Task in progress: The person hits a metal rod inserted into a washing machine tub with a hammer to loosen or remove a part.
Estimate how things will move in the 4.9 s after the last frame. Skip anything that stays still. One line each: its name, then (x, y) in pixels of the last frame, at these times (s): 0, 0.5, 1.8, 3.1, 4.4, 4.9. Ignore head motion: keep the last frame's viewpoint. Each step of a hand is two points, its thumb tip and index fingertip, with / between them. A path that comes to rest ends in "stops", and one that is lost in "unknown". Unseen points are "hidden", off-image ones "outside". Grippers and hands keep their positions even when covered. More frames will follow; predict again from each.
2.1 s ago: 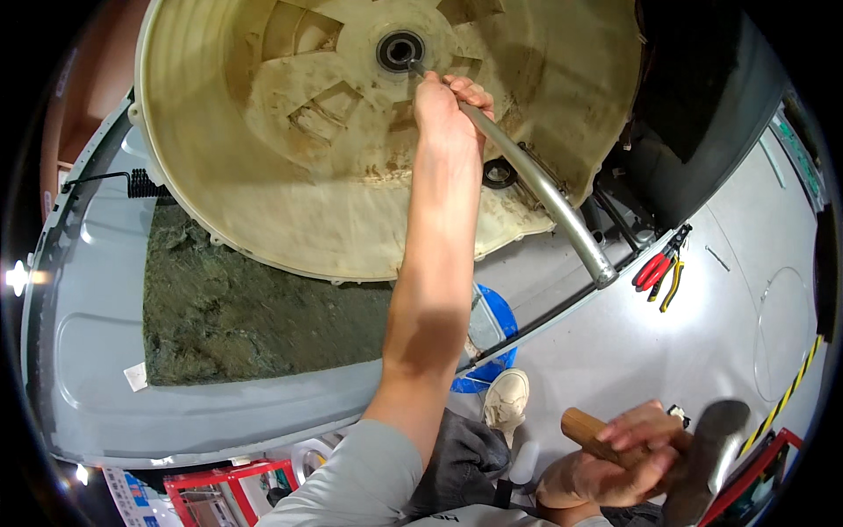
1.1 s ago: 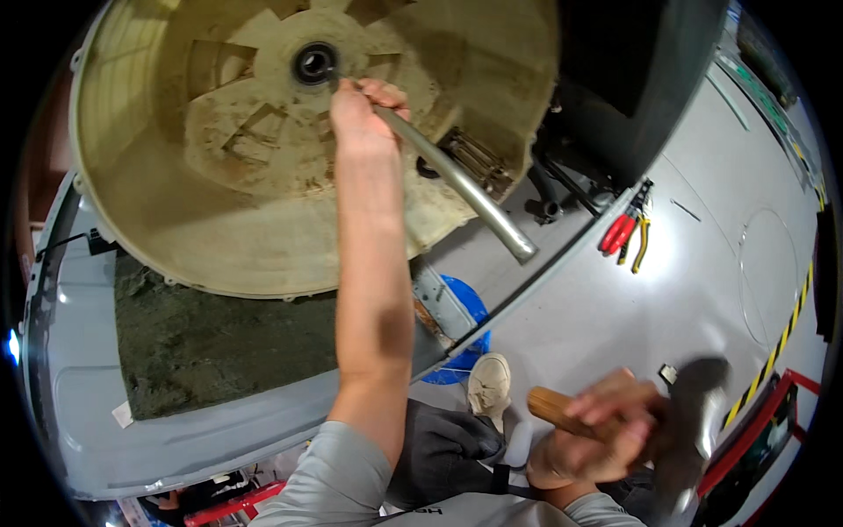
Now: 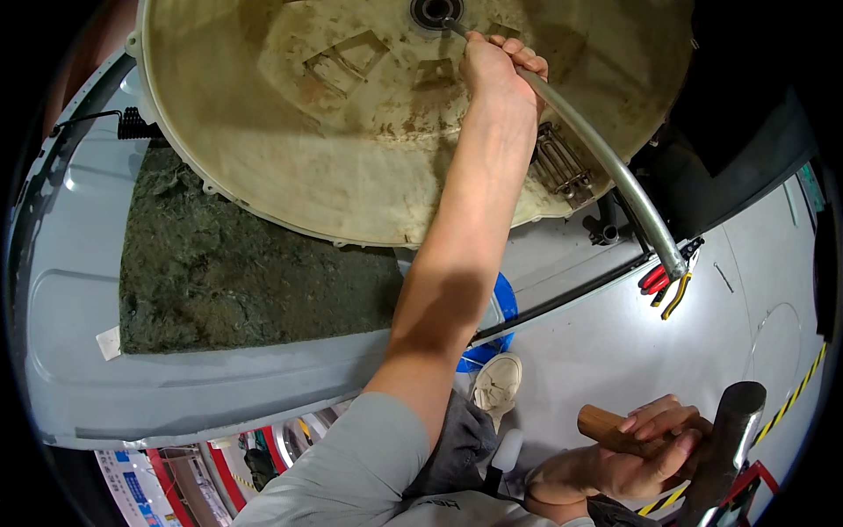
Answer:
long metal rod: (593, 141) (592, 143) (555, 148) (555, 145) (537, 144) (541, 134)
sledgehammer with wooden handle: (692, 451) (694, 443) (689, 406) (676, 417) (689, 429) (687, 424)
left hand: (469, 36)/(496, 42) (467, 36)/(495, 40) (476, 24)/(503, 33) (476, 20)/(501, 24) (468, 23)/(491, 30) (453, 11)/(484, 17)
right hand: (695, 441)/(682, 427) (687, 409)/(681, 397) (675, 379)/(669, 375) (653, 398)/(653, 375) (663, 402)/(666, 384) (667, 403)/(672, 387)

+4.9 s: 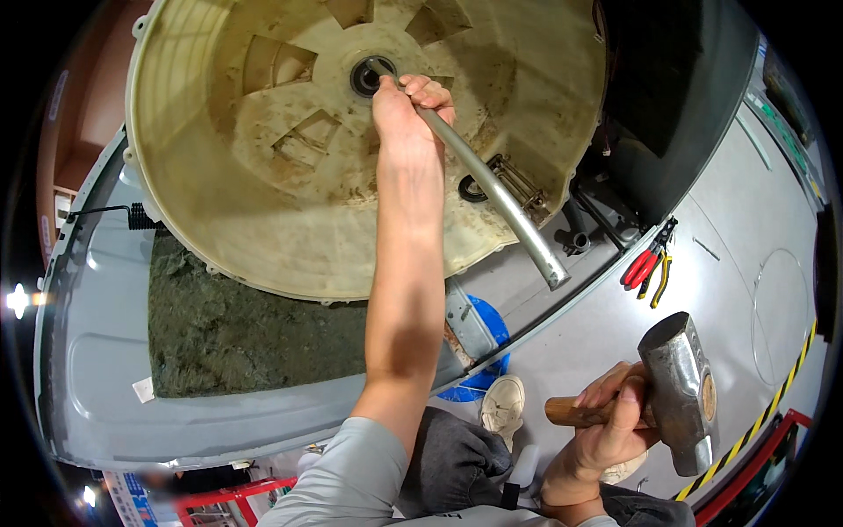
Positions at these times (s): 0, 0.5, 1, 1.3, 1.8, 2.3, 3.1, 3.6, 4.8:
long metal rod: (479, 171) (476, 173) (473, 172) (472, 172) (468, 169) (497, 149) (500, 156) (482, 180) (492, 175)
sledgehammer with wooden handle: (656, 399) (654, 400) (651, 399) (654, 396) (646, 399) (605, 384) (648, 402) (654, 392) (640, 429)
left hand: (384, 80)/(407, 82) (380, 80)/(402, 82) (382, 78)/(403, 83) (382, 77)/(404, 86) (374, 77)/(393, 80) (382, 73)/(402, 76) (386, 79)/(410, 83) (373, 103)/(396, 105) (376, 102)/(395, 103)
right hand: (627, 383)/(632, 368) (626, 384)/(630, 367) (621, 387)/(627, 369) (624, 383)/(631, 365) (616, 387)/(625, 362) (553, 405)/(577, 384) (617, 392)/(636, 347) (629, 380)/(632, 363) (619, 425)/(621, 387)

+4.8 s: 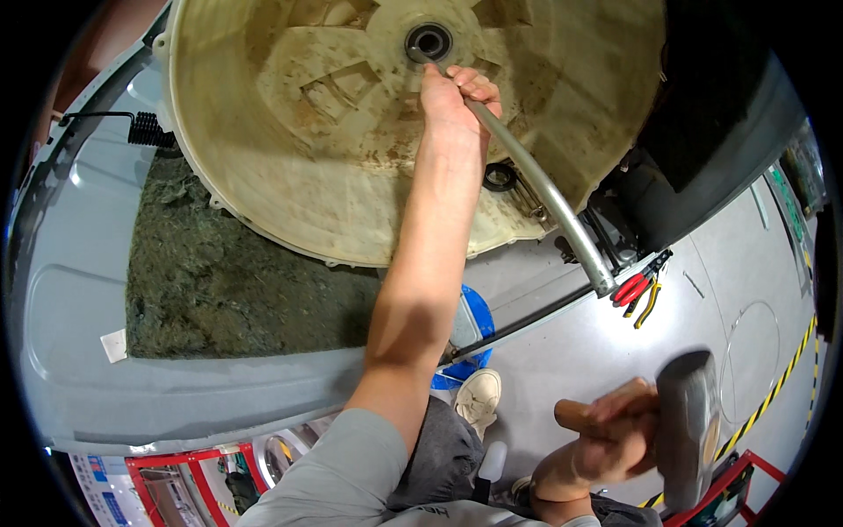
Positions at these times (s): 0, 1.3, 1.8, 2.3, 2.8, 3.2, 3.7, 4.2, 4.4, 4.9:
long metal rod: (531, 169) (530, 163) (530, 166) (522, 169) (541, 177) (545, 176) (550, 177) (553, 156) (551, 167) (548, 170)
sledgehammer with wooden handle: (661, 427) (646, 480) (658, 500) (655, 446) (655, 431) (655, 423) (654, 415) (639, 358) (660, 457) (648, 414)
left hand: (429, 67)/(454, 73) (427, 68)/(454, 73) (421, 66)/(448, 72) (435, 70)/(461, 79) (456, 69)/(482, 85) (458, 74)/(483, 89) (457, 69)/(476, 81) (451, 62)/(476, 74) (453, 71)/(477, 83) (458, 70)/(481, 82)
right hand: (645, 422)/(646, 389) (629, 446)/(618, 438) (641, 478)/(633, 467) (633, 422)/(612, 425) (642, 413)/(638, 399) (641, 406)/(635, 391) (643, 403)/(639, 384) (616, 366)/(614, 368) (644, 433)/(634, 424) (627, 388)/(625, 377)

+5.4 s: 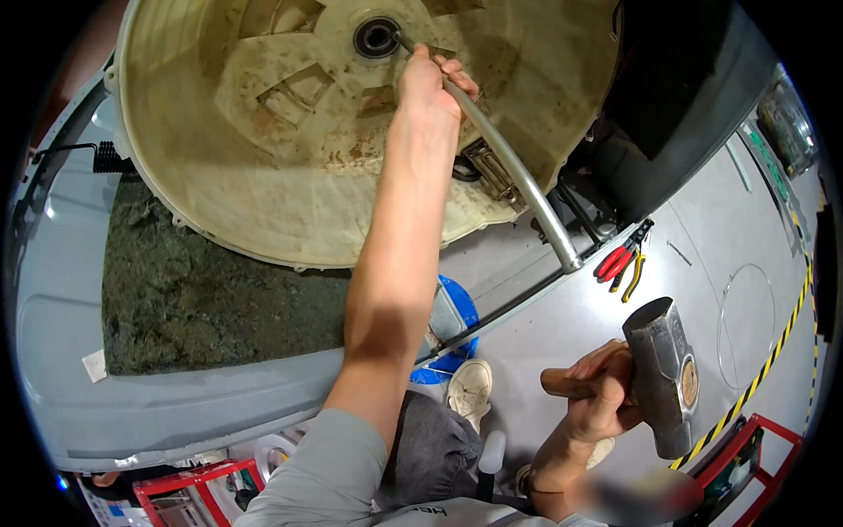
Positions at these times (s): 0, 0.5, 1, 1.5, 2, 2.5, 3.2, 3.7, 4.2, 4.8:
long metal rod: (503, 152) (492, 151) (477, 140) (478, 141) (491, 139) (491, 137) (481, 138) (460, 141) (468, 137) (465, 136)
sledgehammer with wooden handle: (637, 381) (648, 364) (662, 367) (662, 422) (677, 414) (659, 373) (647, 370) stops
left hand: (416, 47)/(440, 62) (411, 41)/(434, 53) (412, 38)/(431, 49) (412, 37)/(432, 49) (411, 42)/(426, 43) (412, 46)/(429, 45) (411, 44)/(429, 53) (389, 36)/(407, 48) (398, 39)/(411, 46) (388, 34)/(401, 37)
right hand: (616, 364)/(617, 352) (627, 348)/(624, 340) (634, 350)/(636, 338) (632, 374)/(619, 374) (653, 390)/(637, 387) (623, 356)/(613, 352) (620, 355)/(639, 322) (620, 354)/(638, 324) (617, 357)/(624, 340) (615, 353)/(623, 338)

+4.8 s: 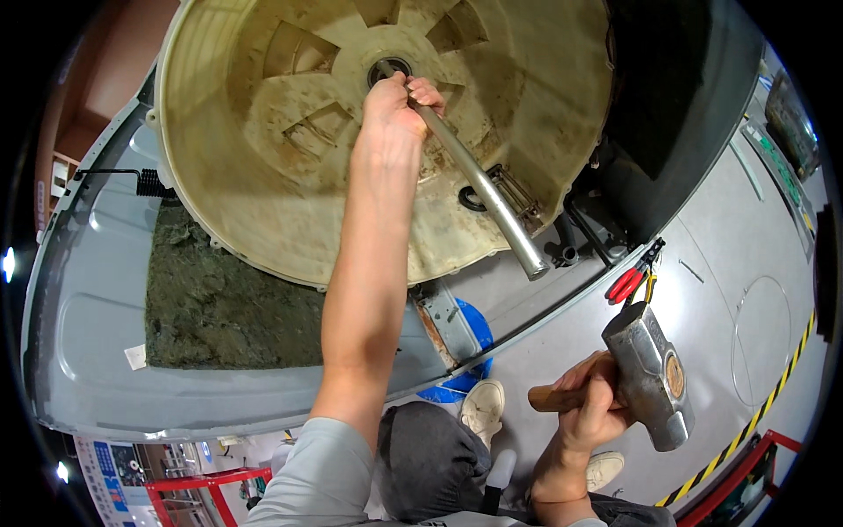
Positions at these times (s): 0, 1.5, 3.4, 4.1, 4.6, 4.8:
long metal rod: (470, 169) (476, 160) (483, 165) stops
sledgehammer with wooden handle: (628, 382) (647, 447) (626, 402) (640, 447) (640, 427) (638, 424)
right hand: (600, 368)/(608, 354) (607, 413)/(604, 403) (598, 382)/(585, 389) (614, 419)/(602, 409) (610, 400)/(591, 404) (608, 399)/(589, 402)

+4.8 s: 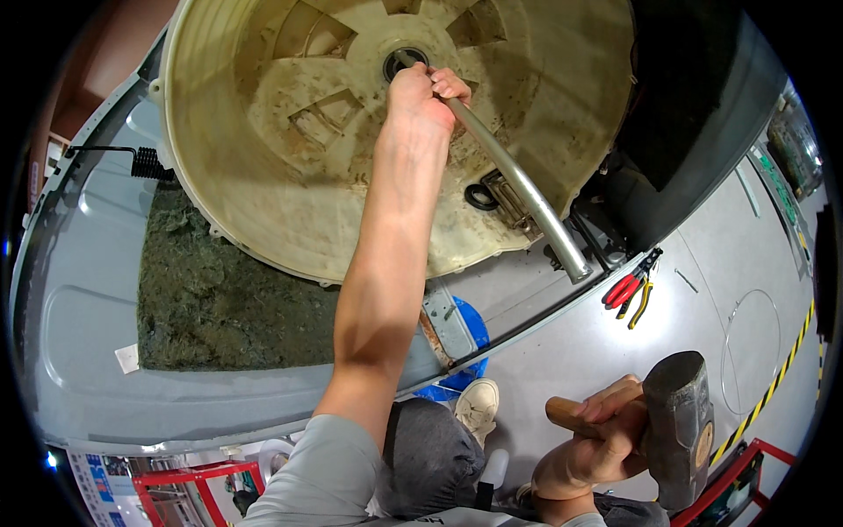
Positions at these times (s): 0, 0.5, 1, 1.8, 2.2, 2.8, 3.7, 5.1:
long metal rod: (503, 162) (502, 169) (502, 169) (494, 166) (496, 166) (500, 165) (513, 156) (506, 181)
sledgehammer with wooden handle: (653, 428) (653, 425) (648, 426) (646, 424) (640, 417) (643, 411) (658, 418) (643, 384)
left hand: (422, 66)/(432, 72) (420, 69)/(432, 74) (421, 71)/(432, 76) (422, 73)/(436, 81) (420, 68)/(432, 75) (421, 69)/(431, 75) (423, 67)/(439, 73) (414, 93)/(428, 98)
right hand: (627, 404)/(608, 407) (624, 404)/(615, 396) (616, 408)/(601, 409) (625, 398)/(605, 404) (620, 395)/(598, 404) (620, 389)/(604, 393) (634, 397)/(626, 384) (619, 370)/(636, 347)

